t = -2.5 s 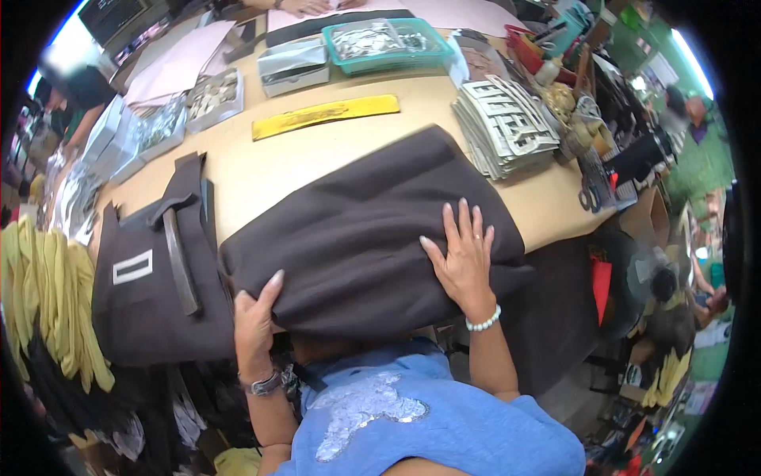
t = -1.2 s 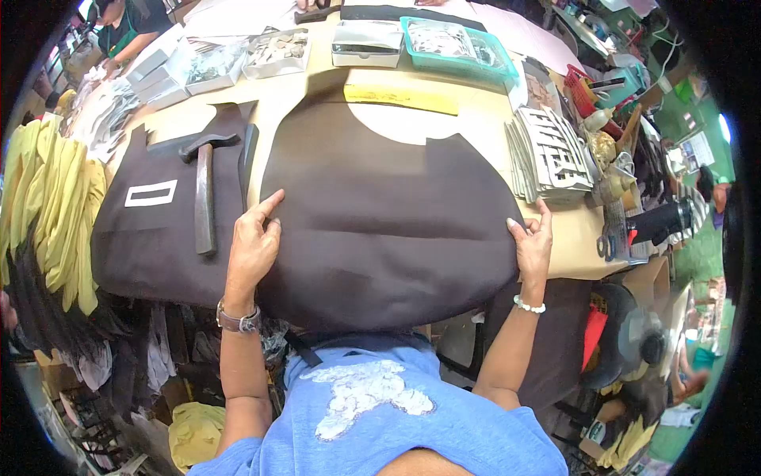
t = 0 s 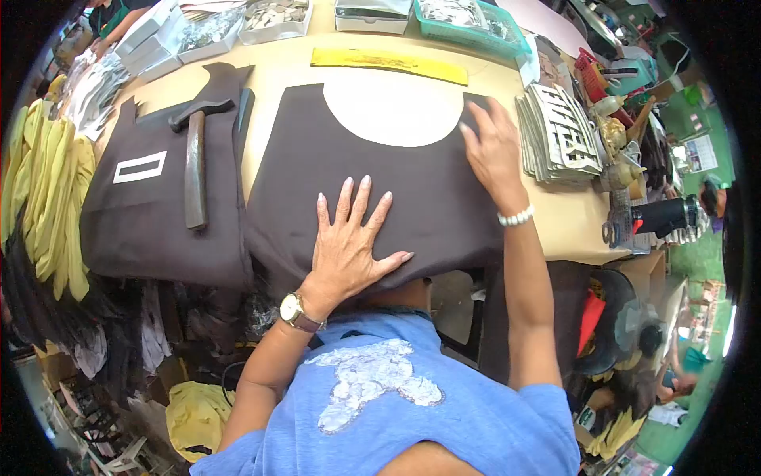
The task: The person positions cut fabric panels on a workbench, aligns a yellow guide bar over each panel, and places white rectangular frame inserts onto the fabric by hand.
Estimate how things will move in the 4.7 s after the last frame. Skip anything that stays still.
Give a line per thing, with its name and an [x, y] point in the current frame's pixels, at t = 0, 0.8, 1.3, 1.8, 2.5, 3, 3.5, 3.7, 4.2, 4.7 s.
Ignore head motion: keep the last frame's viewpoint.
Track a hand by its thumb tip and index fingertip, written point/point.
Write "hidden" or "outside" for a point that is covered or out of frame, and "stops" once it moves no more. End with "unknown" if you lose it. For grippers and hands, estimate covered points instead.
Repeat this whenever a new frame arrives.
dark brown fabric panel: [380, 200] [379, 199] [390, 213] [397, 188] stops
yellow guide bar: [390, 63] [389, 156] [395, 154] [397, 110] [408, 116] [404, 115] stops
left hand: [406, 258]/[387, 196] [396, 252]/[375, 211] [362, 202]/[318, 145] [355, 112]/[311, 78] [338, 120]/[302, 92] [312, 127]/[290, 99] [320, 137]/[314, 109] stops
right hand: [467, 127]/[472, 103] [401, 142]/[412, 131] [456, 159]/[482, 135] [463, 104]/[485, 92] [502, 133]/[508, 118] [507, 137]/[512, 126] [499, 135]/[501, 122] stops

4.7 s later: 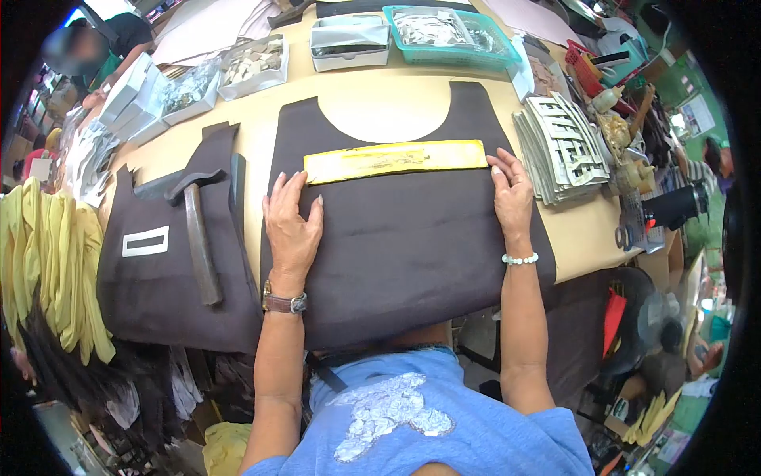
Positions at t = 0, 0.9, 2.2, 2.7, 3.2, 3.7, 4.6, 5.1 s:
left hand: [313, 200]/[305, 175] [316, 200]/[315, 184] [316, 199]/[315, 181] [316, 199]/[314, 181] [320, 195]/[319, 178] [368, 179]/[350, 167] [382, 177]/[365, 171] [331, 159]/[328, 136]

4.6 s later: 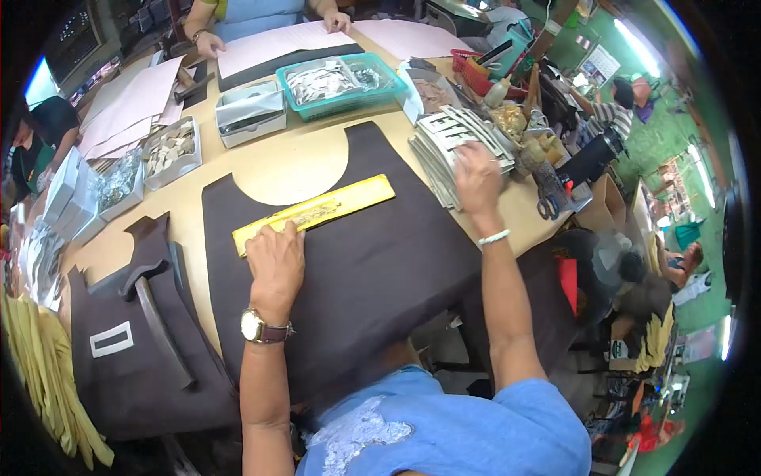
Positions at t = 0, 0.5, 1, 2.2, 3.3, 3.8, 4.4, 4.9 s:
white rectangular frame insert: hidden [490, 134] [380, 160] [327, 237] [324, 238] [324, 237] stops
left hand: [302, 233]/[287, 232] [254, 229]/[247, 209] [253, 240]/[240, 202] [272, 255]/[246, 204] [273, 256]/[250, 204] [276, 264]/[282, 249] [267, 280]/[283, 253] [266, 280]/[283, 254]
right hand: [458, 159]/[460, 151] [498, 152]/[500, 145] [428, 167]/[425, 141] [366, 213]/[369, 190] [371, 216]/[376, 193] [373, 214]/[366, 210] [312, 256]/[293, 229] [368, 225]/[357, 199]

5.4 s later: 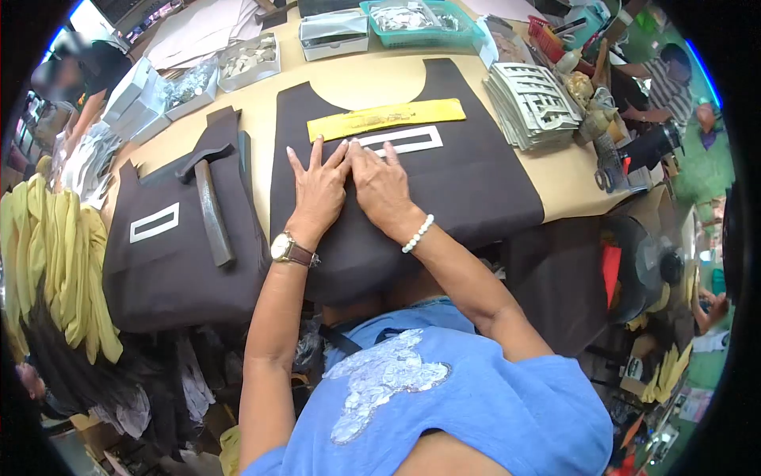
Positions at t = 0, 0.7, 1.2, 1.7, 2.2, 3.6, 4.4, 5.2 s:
dark brown fabric panel: [407, 188] [407, 188] [407, 188] [403, 217] [148, 382] [192, 241] [196, 251] [202, 248]
yellow guide bar: [386, 117] [386, 117] [366, 93] [361, 69] stops
white rectangular frame insert: [395, 143] [391, 146] [391, 146] [409, 174] [65, 375] [142, 209] [151, 211] [155, 218]
left hand: [328, 175]/[353, 149] [336, 179]/[343, 159] [311, 169]/[287, 148] [336, 197]/[332, 180] unknown
right hand: [362, 167]/[354, 140] [455, 152]/[451, 129] [377, 102]/[374, 87] [477, 151]/[494, 140] [391, 58]/outside [216, 169]/[212, 144] [226, 165]/[232, 141] [226, 170]/[241, 130]

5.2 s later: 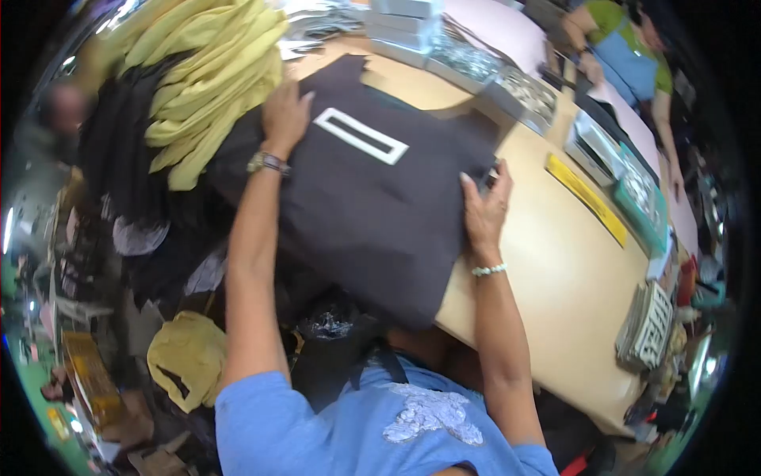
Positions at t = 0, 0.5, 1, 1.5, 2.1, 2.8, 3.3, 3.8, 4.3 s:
dark brown fabric panel: [363, 196] [351, 199] [350, 195] [348, 198] [379, 199] stops
hammer: hidden hidden hidden hidden hidden [499, 191] [517, 191] [415, 173] [426, 177]
left hand: [313, 93]/[297, 85] [270, 128]/[254, 118] [217, 168]/[223, 170] [220, 172]/[202, 170] [391, 148]/[385, 121] [399, 155]/[393, 125] unknown
right hand: [466, 177]/[503, 161] [467, 171]/[501, 160] [467, 172]/[499, 160] [468, 171]/[505, 161] [509, 177]/[509, 167] [542, 185]/[537, 182] [573, 185]/[564, 180] [475, 168]/[477, 167] [476, 171]/[514, 169]

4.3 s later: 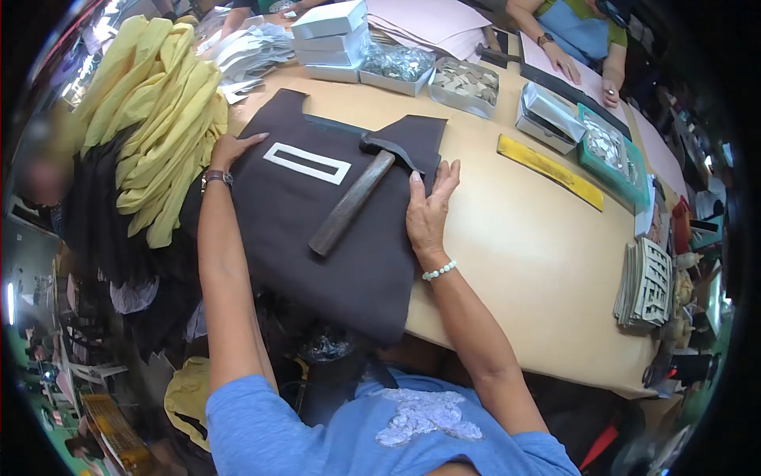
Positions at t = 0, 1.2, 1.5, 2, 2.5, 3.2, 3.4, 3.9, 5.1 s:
dark brown fabric panel: [309, 217] [301, 229] [306, 233] [318, 208] stops
dark brown fabric panel: hidden hidden hidden [575, 435] [572, 443] [611, 438] [665, 411] [580, 324] [603, 337]
left hand: [265, 138]/[242, 149] [239, 185]/[215, 172] [201, 214]/[191, 214] [256, 225]/[227, 204] [297, 216]/[269, 186] [554, 397]/[579, 362] [586, 439]/[622, 380] [491, 306]/[485, 284] [500, 231]/[486, 180]
right hand: [414, 175]/[457, 162] [409, 174]/[445, 147] [410, 172]/[445, 144] [442, 267]/[466, 231] [588, 397]/[601, 400] [632, 424]/[641, 421] [648, 391]/[665, 378] [575, 339]/[602, 329] [647, 304]/[657, 293]

